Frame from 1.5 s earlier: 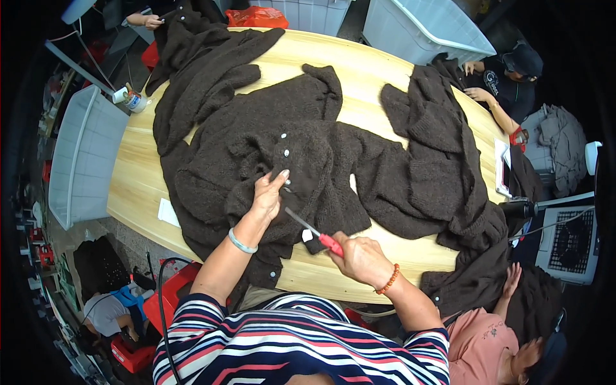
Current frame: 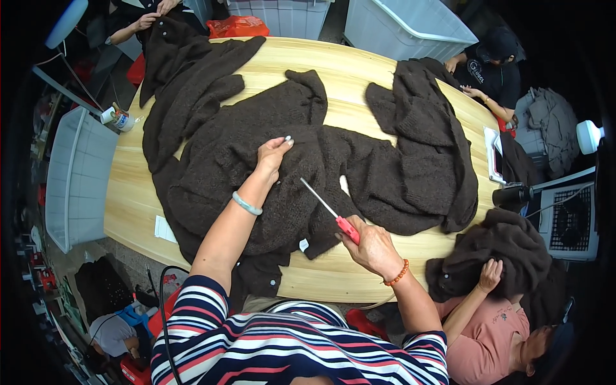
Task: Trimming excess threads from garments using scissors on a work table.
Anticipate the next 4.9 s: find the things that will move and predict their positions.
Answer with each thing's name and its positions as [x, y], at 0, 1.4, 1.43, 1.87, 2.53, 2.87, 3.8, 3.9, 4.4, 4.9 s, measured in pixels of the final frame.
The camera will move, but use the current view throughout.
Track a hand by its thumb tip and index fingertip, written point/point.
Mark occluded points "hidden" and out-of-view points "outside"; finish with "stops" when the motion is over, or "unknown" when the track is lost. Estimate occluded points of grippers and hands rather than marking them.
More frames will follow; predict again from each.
red-handled tool with long metal tip: [342, 222] [340, 260] [346, 256] [338, 269] [329, 281] [330, 275] [396, 253] [401, 251] [426, 240] [404, 234]
dark brown knit cardigan: [289, 188] [290, 188] [288, 187] [284, 190] [281, 194] [287, 190] [380, 240] [409, 249] [442, 254] [442, 254]
left hand: [293, 141]/[285, 138] [281, 192]/[286, 184] [280, 193]/[285, 184] [260, 191]/[266, 189] [268, 215]/[273, 213] [276, 225]/[273, 222] [429, 374]/[456, 365] outside/[466, 379] [317, 258]/[324, 240] outside
right hand: [340, 234]/[348, 227] [345, 271]/[353, 263] [347, 269]/[355, 261] [344, 282]/[348, 272] [342, 287]/[346, 278] [338, 286]/[341, 276] [461, 317]/[460, 310] [459, 295]/[457, 287] [418, 261]/[412, 255] [398, 228]/[392, 228]

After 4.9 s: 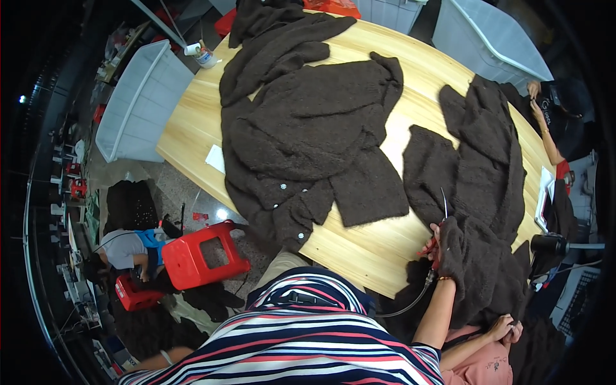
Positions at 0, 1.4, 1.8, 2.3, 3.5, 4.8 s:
red-handled tool with long metal tip: [440, 236] [334, 155] [379, 166] [411, 219] [347, 147] [312, 157]
dark brown knit cardigan: [308, 120] [247, 97] [247, 102] [282, 128] [254, 91] [254, 91]
left hand: [194, 346]/[189, 343] [250, 195]/[246, 192] [246, 181]/[247, 168] [282, 189]/[294, 170] [324, 155]/[327, 128] [289, 144]/[284, 123]
right hand: [436, 227]/[430, 228] [332, 180]/[340, 150] [378, 190]/[373, 163] [405, 242]/[405, 219] [341, 156]/[353, 150] [308, 166]/[320, 161]

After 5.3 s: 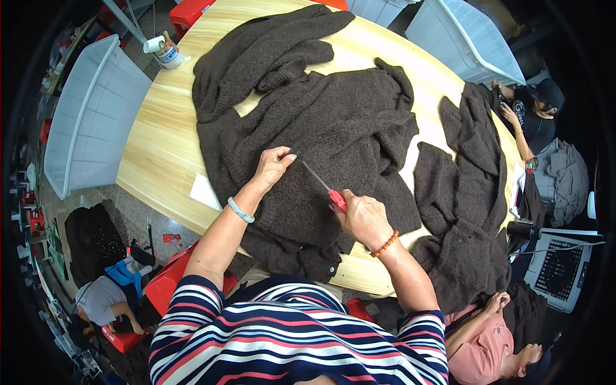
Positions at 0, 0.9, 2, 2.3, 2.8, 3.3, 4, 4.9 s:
red-handled tool with long metal tip: [333, 194] [325, 194] [342, 185] [351, 189] [327, 219] [330, 229] [327, 223] [379, 220]
dark brown knit cardigan: [318, 154] [322, 153] [321, 155] [317, 158] [316, 160] [315, 159] [314, 156] [330, 151]
left hand: [294, 158]/[294, 157] [291, 157]/[294, 155] [310, 144]/[307, 143] [289, 156]/[287, 154] [283, 178]/[282, 180] [284, 174]/[286, 173] [262, 170]/[254, 165] [247, 97]/[249, 92]
right hand: [335, 206]/[347, 201] [329, 201]/[340, 196] [344, 194]/[355, 189] [349, 201]/[358, 197] [329, 234]/[340, 225] [332, 243]/[341, 232] [331, 235]/[337, 225] [375, 229]/[380, 222]

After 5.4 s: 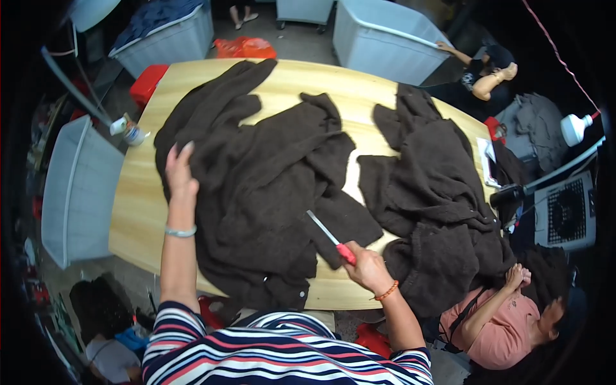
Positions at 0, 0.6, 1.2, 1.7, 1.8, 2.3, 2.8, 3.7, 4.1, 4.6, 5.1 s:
red-handled tool with long metal tip: [342, 249] [343, 246] [365, 242] [371, 246] [368, 250] [381, 245] [330, 232] [325, 271] [324, 275] [320, 228] [324, 257]
dark brown knit cardigan: [269, 188] [273, 196] [273, 183] [285, 187] [279, 187] [300, 184] [276, 195] [276, 195] [276, 195] [276, 194] [272, 197]
left hand: [196, 151]/[195, 146] [264, 271]/[267, 263] [325, 228]/[328, 215] [327, 234]/[328, 220] [323, 231]/[323, 225] [298, 130]/[293, 118] [298, 201]/[301, 183] [291, 232]/[299, 209] [290, 238]/[300, 214] [290, 186]/[287, 167] [290, 200]/[289, 177]
right hand: [342, 260]/[347, 250] [341, 255]/[347, 247] [360, 250]/[367, 247] [367, 254]/[372, 249] [366, 256]/[371, 250] [377, 252]/[381, 248] [329, 239]/[339, 238] [326, 277]/[336, 273] [324, 283]/[334, 278] [317, 236]/[328, 237] [322, 268]/[332, 266]

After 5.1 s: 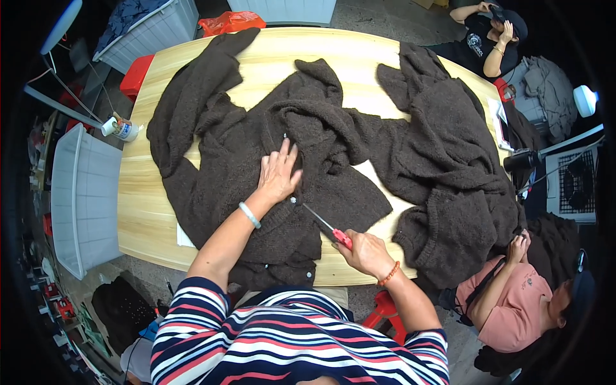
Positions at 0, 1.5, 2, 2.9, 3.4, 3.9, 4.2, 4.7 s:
red-handled tool with long metal tip: [338, 234] [328, 224] [344, 246] hidden hidden hidden hidden hidden
dark brown knit cardigan: [274, 173] [274, 173] [275, 177] [454, 252] [476, 230] [451, 239] [449, 233] [469, 227]
bunch of dark brown knit cardigans: [445, 133] [445, 133] [445, 133] [445, 133] [445, 133] [445, 133] [433, 129] [393, 123]
left hand: [298, 174]/[294, 150] [287, 181]/[292, 163] [259, 219]/[239, 178] [407, 317]/[434, 291] [502, 219]/[517, 193] [430, 133]/[452, 111] [406, 114]/[421, 104] [345, 111]/[359, 106]
right hand: [337, 246]/[347, 243] [326, 235]/[339, 232] [338, 256]/[347, 252] [362, 242]/[369, 221] [469, 260]/[473, 255] [442, 275]/[452, 266] [448, 268]/[454, 260] [475, 253]/[480, 247]

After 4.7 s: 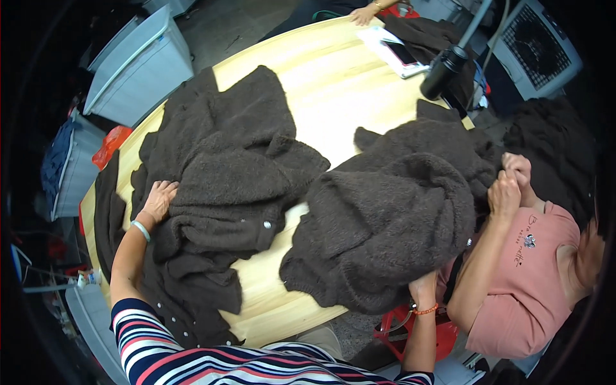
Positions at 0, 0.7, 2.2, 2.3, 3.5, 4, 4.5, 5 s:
red-handled tool with long metal tip: hidden [309, 266] [230, 265] [232, 266] [224, 317] [202, 334] [212, 334] [226, 339]
dark brown knit cardigan: [380, 231] [377, 216] stops
bunch of dark brown knit cardigans: [226, 168] [207, 180] [164, 277] [163, 275] [159, 281] stops
left hand: [171, 201]/[180, 186] [197, 256]/[202, 258] [140, 304]/[135, 295] [144, 309]/[136, 298] [188, 331]/[174, 320] [182, 310]/[166, 303] [191, 312]/[170, 304] [188, 327]/[173, 321]
right hand: [404, 263]/[414, 247] [309, 270]/[303, 250] [228, 276]/[241, 269] [230, 277]/[244, 271] [225, 326]/[228, 315] [206, 340]/[209, 333] [218, 344]/[223, 334] [230, 349]/[234, 339]

